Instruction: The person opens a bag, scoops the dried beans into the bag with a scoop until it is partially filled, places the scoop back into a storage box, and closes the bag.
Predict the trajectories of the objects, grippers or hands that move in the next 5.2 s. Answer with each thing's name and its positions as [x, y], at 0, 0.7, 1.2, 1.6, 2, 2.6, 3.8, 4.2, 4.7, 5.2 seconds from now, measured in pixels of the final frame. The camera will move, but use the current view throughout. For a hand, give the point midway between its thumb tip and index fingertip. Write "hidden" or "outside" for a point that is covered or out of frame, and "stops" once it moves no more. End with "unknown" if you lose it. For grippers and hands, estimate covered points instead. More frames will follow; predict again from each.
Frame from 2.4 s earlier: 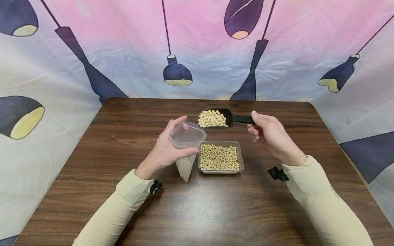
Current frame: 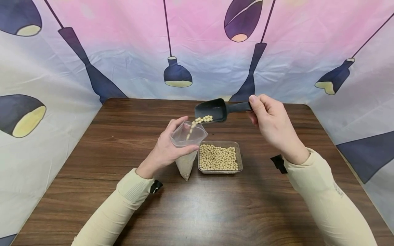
black plastic scoop: [219, 110] [236, 111] [239, 148] [235, 154] [232, 157] [226, 159] [237, 147] [239, 138] [225, 121] [211, 116]
right hand: [247, 107] [265, 112] [247, 141] [245, 146] [247, 154] [242, 160] [255, 151] [257, 141] [247, 124] [235, 115]

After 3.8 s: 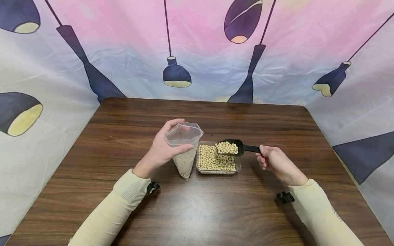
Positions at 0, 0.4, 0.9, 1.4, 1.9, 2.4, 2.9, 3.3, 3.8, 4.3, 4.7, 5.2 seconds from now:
black plastic scoop: [236, 148] [238, 138] [225, 121] [211, 116] [209, 115] [209, 115] [209, 116] [214, 116] [238, 149] [231, 152] [226, 155] [225, 156]
right hand: [254, 151] [256, 142] [247, 124] [234, 115] [233, 112] [235, 112] [236, 114] [241, 116] [245, 141] [244, 145] [243, 155] [239, 156]

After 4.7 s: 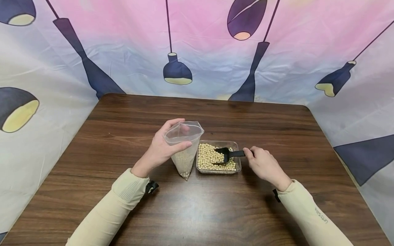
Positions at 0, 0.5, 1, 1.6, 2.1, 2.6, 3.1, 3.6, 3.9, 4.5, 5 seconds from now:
black plastic scoop: [227, 155] [225, 156] [227, 153] [234, 145] [238, 133] [223, 119] [214, 117] stops
right hand: [243, 155] [240, 156] [245, 154] [252, 149] [257, 139] [246, 122] [239, 116] stops

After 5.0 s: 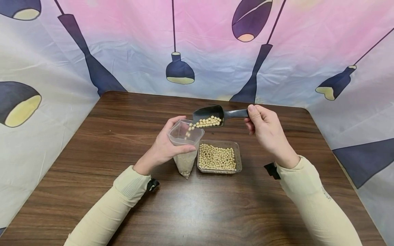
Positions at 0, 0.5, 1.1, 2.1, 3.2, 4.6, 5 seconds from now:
black plastic scoop: [216, 115] [214, 117] [218, 118] [236, 151] [224, 159] [242, 144] [236, 131]
right hand: [243, 114] [242, 115] [247, 120] [243, 140] [238, 154] [257, 141] [256, 130]

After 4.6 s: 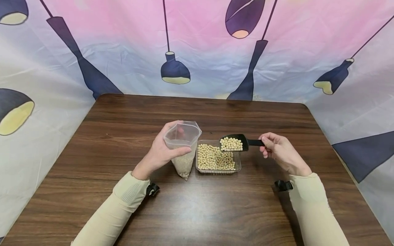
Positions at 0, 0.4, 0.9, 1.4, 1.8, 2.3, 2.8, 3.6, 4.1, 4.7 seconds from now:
black plastic scoop: [239, 143] [233, 130] [214, 123] [210, 123] [209, 123] [206, 126] [222, 125] [235, 152] [227, 154] [217, 156]
right hand: [255, 140] [254, 129] [241, 120] [236, 118] [235, 119] [231, 124] [248, 120] [242, 144] [240, 149] [232, 155]

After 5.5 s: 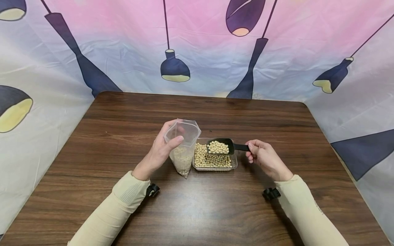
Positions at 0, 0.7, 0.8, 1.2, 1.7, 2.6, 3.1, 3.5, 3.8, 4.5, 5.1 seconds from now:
black plastic scoop: [226, 146] [232, 125] [228, 122] [215, 119] [210, 117] [210, 115] [210, 117] [235, 117] [239, 145] [231, 154] [223, 153]
right hand: [242, 145] [252, 124] [251, 121] [239, 113] [237, 109] [238, 106] [238, 108] [250, 111] [240, 130] [230, 139] [235, 147]

